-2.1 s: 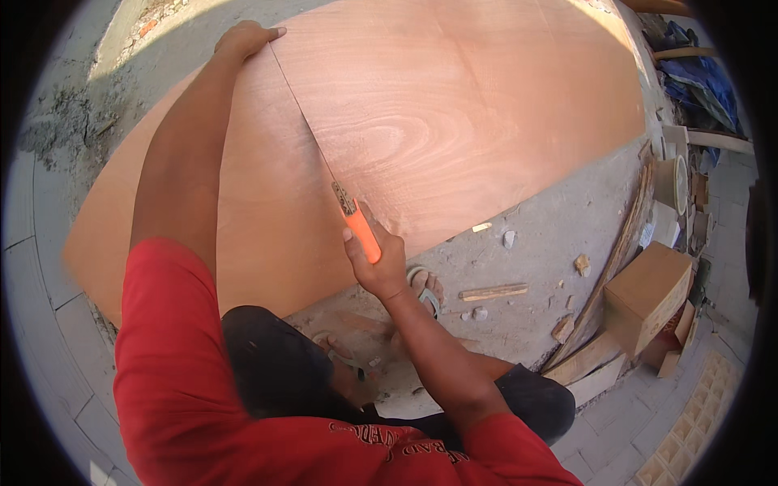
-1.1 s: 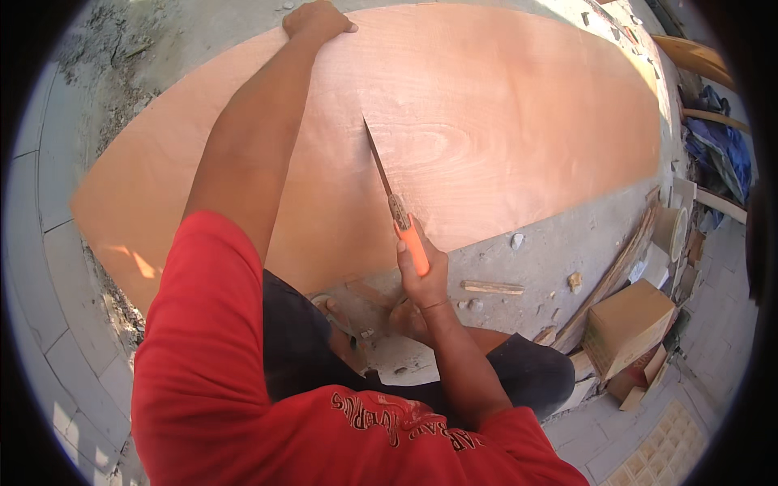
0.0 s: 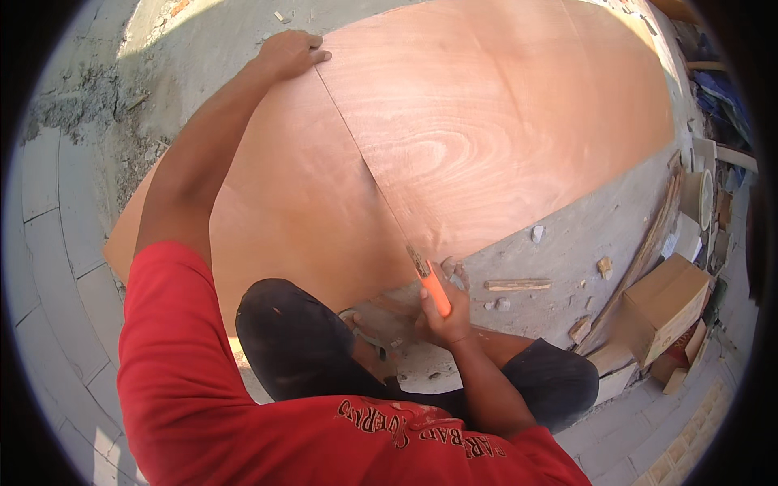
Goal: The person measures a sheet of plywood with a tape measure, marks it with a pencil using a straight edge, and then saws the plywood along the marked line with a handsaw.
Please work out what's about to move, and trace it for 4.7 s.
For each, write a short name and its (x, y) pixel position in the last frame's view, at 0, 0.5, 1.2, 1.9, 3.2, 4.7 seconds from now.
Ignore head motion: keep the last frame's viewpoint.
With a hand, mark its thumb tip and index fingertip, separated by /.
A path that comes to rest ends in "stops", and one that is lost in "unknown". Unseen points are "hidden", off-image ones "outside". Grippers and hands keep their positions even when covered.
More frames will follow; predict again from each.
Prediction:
handsaw with orange handle: (412, 250) (417, 252) (414, 256) (416, 270) (418, 263) (413, 262)
large plywood sheet: (395, 158) (391, 153) (383, 175) (379, 180) (372, 172) (415, 153)
left hand: (327, 56)/(310, 52) (331, 80)/(303, 63) (331, 105)/(304, 88) (337, 129)/(314, 107) (348, 139)/(327, 118) (367, 133)/(344, 113)
right hand: (425, 292)/(428, 268) (421, 302)/(424, 284) (402, 292)/(407, 282) (405, 304)/(410, 292) (414, 303)/(416, 288) (420, 321)/(438, 283)

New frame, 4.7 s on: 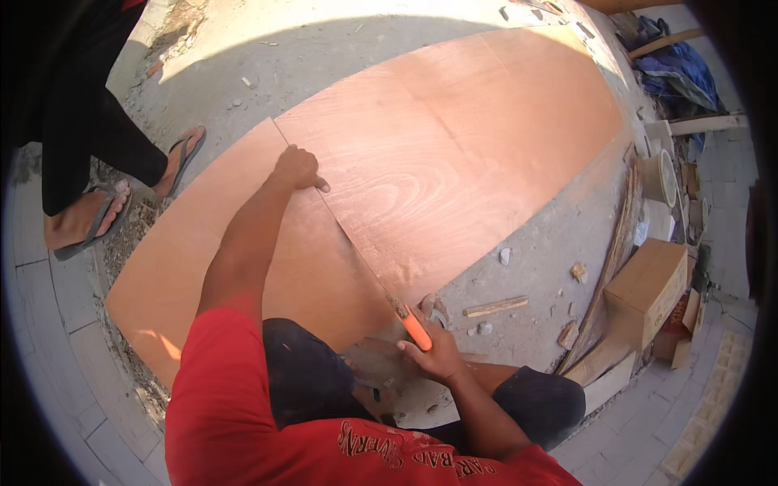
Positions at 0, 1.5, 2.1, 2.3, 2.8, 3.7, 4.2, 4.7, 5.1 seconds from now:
handsaw with orange handle: (391, 299) (380, 272) (380, 272) (380, 272) (380, 272) (394, 275) (381, 295) (369, 230) (422, 254)
large plywood sheet: (371, 200) (416, 196) (390, 177) (403, 192) (419, 167) (354, 202) (348, 202) (370, 187) (395, 187)
short wooden stick: (496, 306) (496, 306) (494, 296) (494, 295) (455, 273) hidden hidden hidden hidden
left hand: (326, 191)/(303, 177) (341, 179)/(312, 168) (323, 153)/(298, 145) (330, 170)/(305, 161) (316, 149)/(284, 139) (317, 188)/(293, 175) (309, 177)/(280, 168) (312, 145)/(266, 129) (330, 145)/(273, 128)
right hand: (402, 346)/(411, 309) (521, 305)/(516, 292) (507, 287)/(508, 286) (500, 289)/(501, 290) (467, 283)/(465, 271) (431, 326)/(425, 315) (396, 337)/(403, 309) (404, 282)/(396, 250) (539, 340)/(483, 298)

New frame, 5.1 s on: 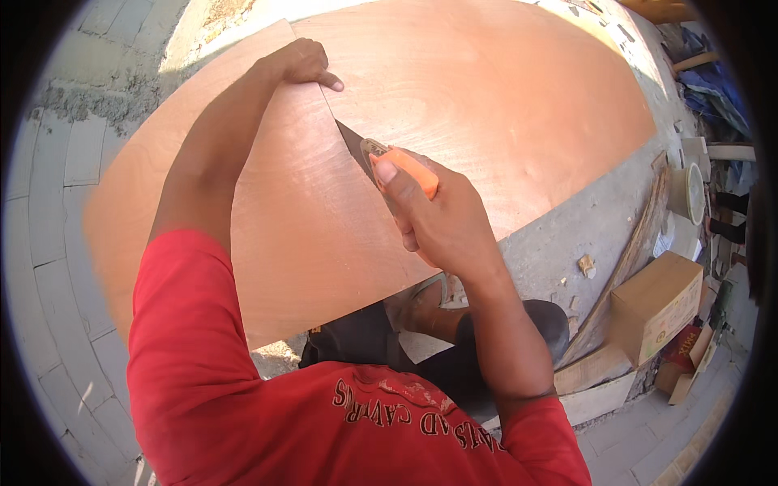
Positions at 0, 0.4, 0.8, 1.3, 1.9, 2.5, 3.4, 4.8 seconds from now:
handsaw with orange handle: (371, 156) (391, 274) (370, 263) (342, 219) (333, 251) (327, 275) (346, 284) (353, 264)
large plywood sheet: (383, 128) (384, 180) (369, 184) (368, 190) (342, 182) (339, 181) (347, 207) (353, 192)
left hand: (338, 92)/(306, 78) (342, 143)/(321, 132) (335, 150)/(316, 140) (341, 154)/(321, 147) (326, 138)/(303, 132) (314, 135)/(289, 127) (321, 172)/(300, 162) (332, 167)/(311, 154)
right hand: (381, 165)/(379, 163) (387, 298)/(400, 266) (365, 291)/(379, 266) (334, 239)/(350, 218) (323, 269)/(340, 243) (326, 317)/(348, 290) (341, 314)/(352, 287) (351, 296)/(362, 272)

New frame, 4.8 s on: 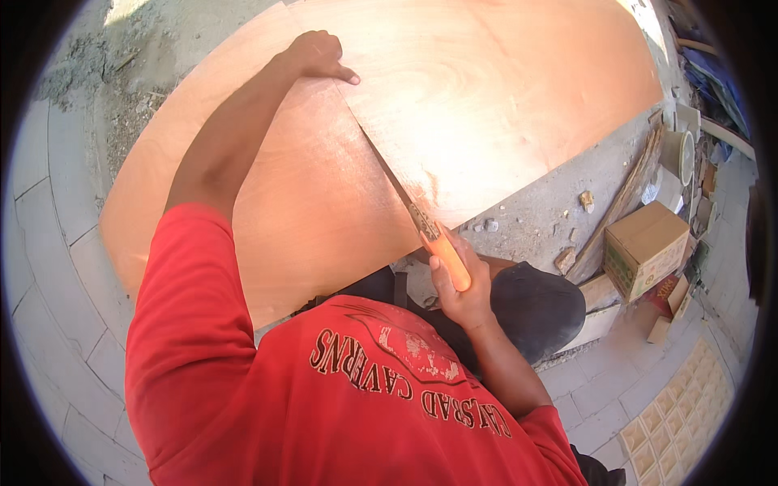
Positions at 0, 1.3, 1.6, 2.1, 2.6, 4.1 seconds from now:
handsaw with orange handle: (416, 214) (423, 248) (424, 260) (445, 301) (408, 267) (444, 320)
large plywood sheet: (383, 119) (377, 150) (388, 144) (378, 145) (377, 156) (378, 157)
left hand: (356, 89)/(321, 73) (352, 122)/(320, 104) (368, 123)/(334, 107) (358, 124)/(324, 115) (361, 138)/(331, 121) (366, 149)/(331, 137)
right hand: (434, 260)/(444, 227) (443, 291)/(450, 261) (433, 305)/(445, 276) (463, 350)/(474, 320) (423, 312)/(432, 282) (461, 362)/(470, 334)

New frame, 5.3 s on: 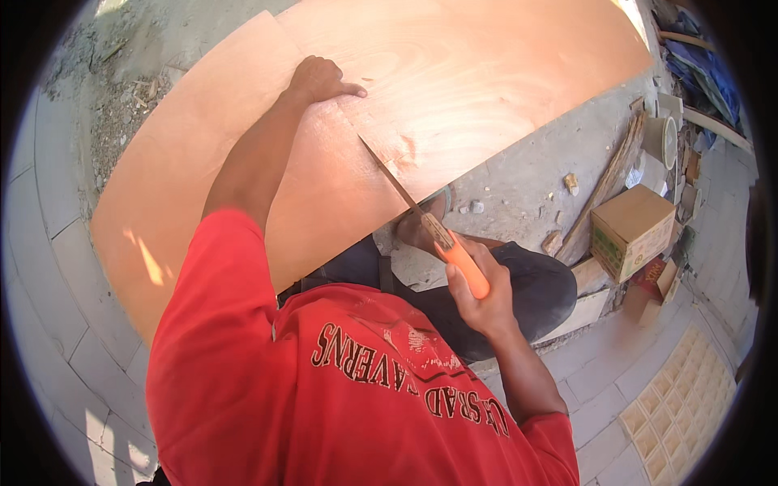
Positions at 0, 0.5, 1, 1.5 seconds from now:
handsaw with orange handle: (424, 219) (431, 221) (464, 273) (425, 207)
right hand: (476, 306)/(489, 269) (456, 274)/(462, 241) (481, 315)/(490, 282) (445, 250)/(451, 223)

